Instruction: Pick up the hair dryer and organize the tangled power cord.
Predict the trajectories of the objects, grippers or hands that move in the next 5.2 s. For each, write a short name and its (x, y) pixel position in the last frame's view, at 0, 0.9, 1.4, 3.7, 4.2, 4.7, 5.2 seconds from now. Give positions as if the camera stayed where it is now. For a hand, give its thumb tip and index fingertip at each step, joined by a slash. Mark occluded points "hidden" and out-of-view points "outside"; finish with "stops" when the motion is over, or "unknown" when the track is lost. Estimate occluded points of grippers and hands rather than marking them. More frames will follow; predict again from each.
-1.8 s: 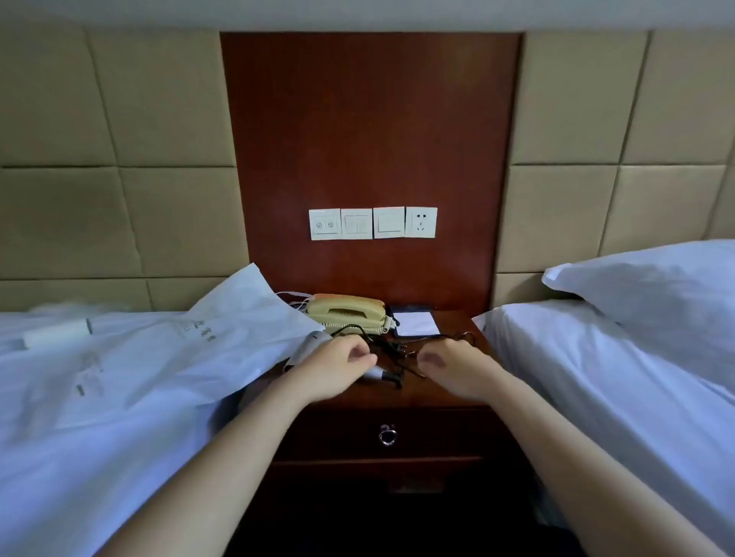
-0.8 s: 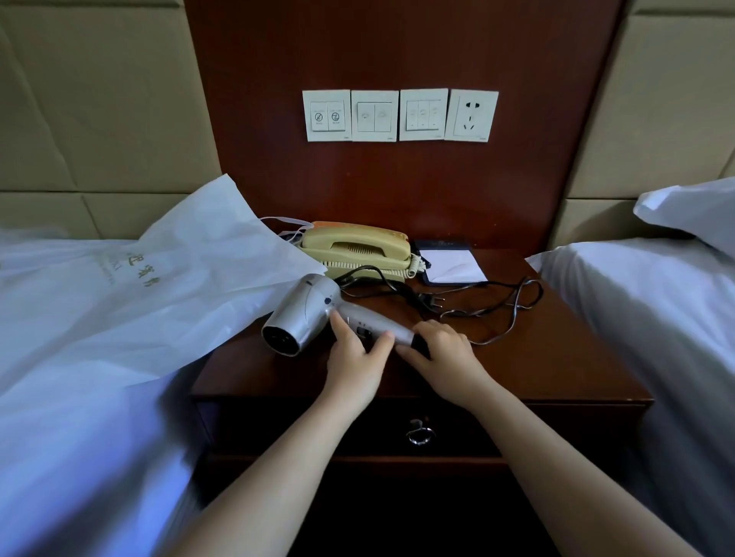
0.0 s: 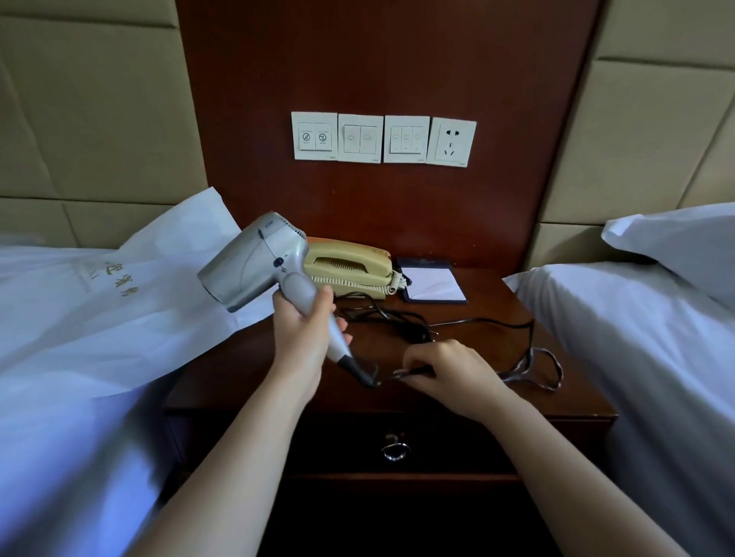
silver hair dryer: (285, 270) (286, 278) (340, 313) (410, 278) (348, 270) (363, 292) (361, 297)
black power cord: (459, 347) (434, 340) (427, 305) (453, 339) (416, 319) (391, 316) (418, 311)
left hand: (326, 286)/(316, 289) (313, 319)/(304, 294) (353, 319)/(357, 333) (389, 333)/(377, 346) (351, 315)/(336, 303) (383, 324)/(352, 321) (359, 312)/(342, 326)
right hand: (398, 373)/(405, 369) (401, 340)/(414, 342) (401, 310)/(425, 307) (438, 311)/(459, 344) (405, 306)/(417, 321) (383, 292)/(396, 310) (414, 285)/(434, 308)

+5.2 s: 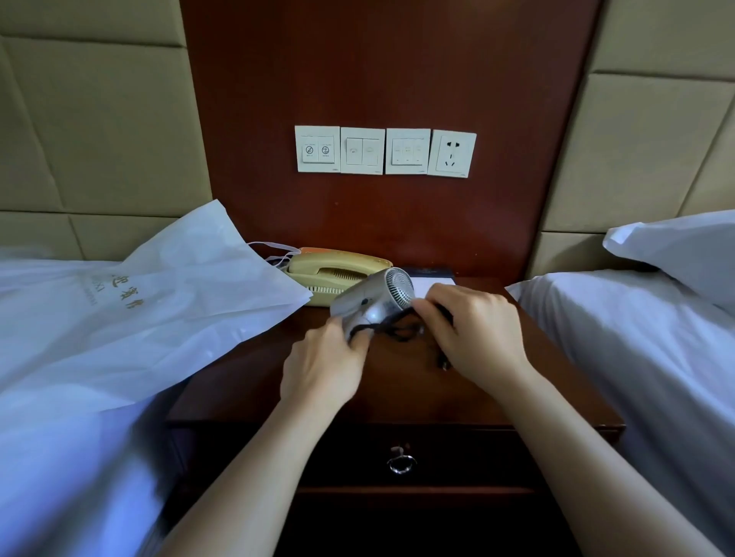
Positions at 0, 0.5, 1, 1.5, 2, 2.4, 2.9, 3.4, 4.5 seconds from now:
silver hair dryer: (367, 308) (385, 332) (395, 316) (329, 284) (346, 277) (327, 275) (304, 262) (324, 257) (390, 314)
black power cord: (423, 322) (468, 314) (508, 356) (428, 344) (436, 344) (408, 337) (403, 322) (415, 313) (422, 309)
left hand: (364, 322)/(347, 336) (337, 331)/(326, 365) (358, 326)/(367, 368) (312, 306)/(331, 336) (334, 305)/(360, 321) (325, 288)/(332, 319) (304, 284)/(304, 312) (328, 279)/(309, 285) (359, 315)/(355, 342)
right hand: (419, 295)/(439, 318) (492, 278)/(511, 313) (491, 296)/(521, 333) (429, 342)/(444, 357) (377, 358)/(384, 360) (393, 338)/(423, 359) (401, 316)/(431, 341) (425, 303)/(446, 331) (410, 307)/(447, 314)

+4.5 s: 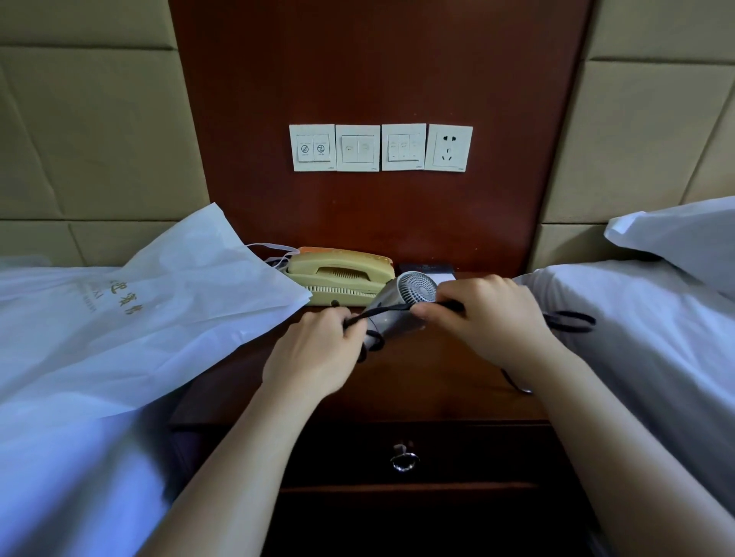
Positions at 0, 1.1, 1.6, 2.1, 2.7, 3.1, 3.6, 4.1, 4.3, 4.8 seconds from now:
silver hair dryer: (388, 312) (391, 300) (320, 272) (303, 275) (367, 309) (379, 340) (379, 359) (379, 340) (368, 333) (369, 341)
black power cord: (419, 307) (465, 362) (400, 342) (395, 343) (387, 327) (394, 350) (386, 346) (422, 318) (426, 301) (433, 334)
left hand: (357, 314)/(354, 342) (351, 317)/(380, 366) (296, 299)/(327, 313) (280, 283)/(311, 315) (345, 306)/(347, 341) (390, 347)/(362, 354) (362, 324)/(354, 354) (353, 323)/(350, 354) (330, 323)/(330, 353) (327, 326)/(327, 356)
right hand: (407, 305)/(445, 311) (451, 326)/(465, 340) (398, 347)/(414, 367) (387, 349)/(406, 355) (386, 293)/(399, 315) (380, 296)/(390, 314) (363, 320)/(361, 324) (437, 284)/(453, 310) (476, 276)/(491, 305) (470, 309)/(484, 341)

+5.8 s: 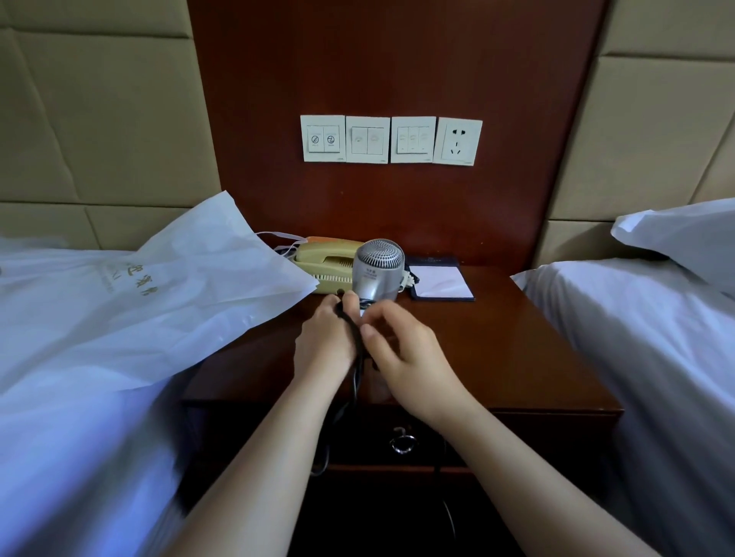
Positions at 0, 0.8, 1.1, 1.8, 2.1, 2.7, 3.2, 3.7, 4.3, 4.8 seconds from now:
silver hair dryer: (373, 281) (316, 283) (299, 285) (321, 289) (358, 287) (360, 286) (351, 307) (356, 320) (399, 329) (313, 271)
black power cord: (359, 339) (415, 304) (411, 309) (403, 338) (358, 374) (392, 335) (416, 317) (441, 292) (480, 302) (416, 337)
left hand: (350, 294)/(352, 315) (284, 289)/(296, 298) (269, 294)/(279, 301) (297, 296)/(305, 312) (332, 287)/(330, 316) (333, 288)/(332, 315) (317, 301)/(326, 313) (321, 307)/(324, 321) (363, 318)/(374, 373) (287, 285)/(316, 316)
right hand: (364, 326)/(360, 335) (441, 287)/(466, 324) (484, 291)/(494, 316) (474, 340)/(486, 377) (457, 305)/(434, 314) (382, 343)/(406, 381) (440, 332)/(447, 350) (491, 270)/(498, 303) (492, 285)/(499, 318) (444, 329)/(463, 362)

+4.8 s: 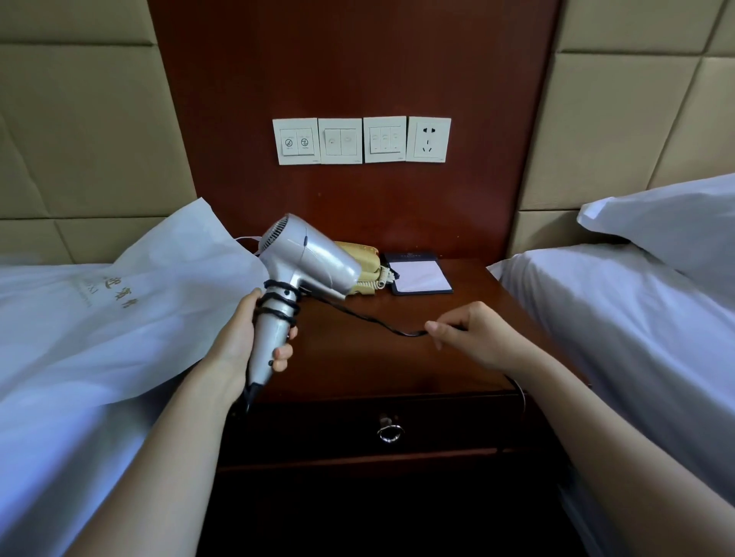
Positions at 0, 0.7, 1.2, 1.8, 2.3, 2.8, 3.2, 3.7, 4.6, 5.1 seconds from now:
silver hair dryer: (293, 273) (323, 287) (378, 336) (398, 339) (385, 299) (290, 259) (339, 289) (413, 340) (419, 337) (312, 271)
black power cord: (396, 331) (348, 302) (354, 313) (404, 292) (354, 327) (353, 338) (352, 334) (394, 327) (379, 345) (360, 330)
left hand: (268, 289)/(298, 317) (347, 313)/(316, 292) (365, 309)/(360, 331) (343, 321)/(350, 332) (338, 300)/(350, 329) (266, 288)/(302, 310) (307, 290)/(317, 329) (374, 297)/(378, 345) (360, 316)/(360, 369) (278, 297)/(311, 319)
right hand: (422, 322)/(441, 351) (348, 298)/(373, 325) (350, 285)/(366, 310) (452, 265)/(484, 294) (448, 320)/(462, 343) (381, 338)/(413, 365) (366, 321)/(378, 341) (399, 270)/(409, 293) (457, 303)/(452, 315) (401, 336)/(415, 373)

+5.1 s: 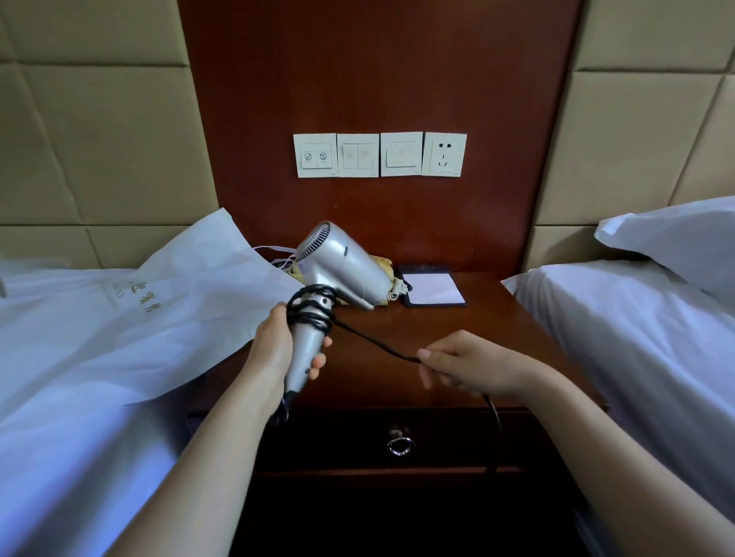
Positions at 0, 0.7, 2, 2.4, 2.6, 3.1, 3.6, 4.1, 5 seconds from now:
silver hair dryer: (327, 281) (428, 367) (347, 291) (336, 299) (334, 298) (383, 316) (444, 380) (430, 388) (349, 288)
black power cord: (373, 341) (407, 342) (376, 338) (357, 352) (349, 352) (375, 334) (413, 372) (398, 379) (344, 325)
left hand: (295, 305)/(326, 329) (415, 347)/(377, 373) (311, 314)/(340, 342) (312, 299)/(335, 348) (296, 302)/(334, 343) (351, 285)/(398, 357) (424, 359)/(417, 370) (384, 348)/(383, 393) (306, 322)/(342, 335)
right hand: (413, 348)/(427, 386) (402, 298)/(417, 317) (427, 342)/(433, 378) (386, 376)/(386, 393) (373, 370)/(373, 395) (382, 302)/(394, 340) (391, 313)/(413, 339) (451, 302)/(486, 332) (413, 364)/(438, 401)

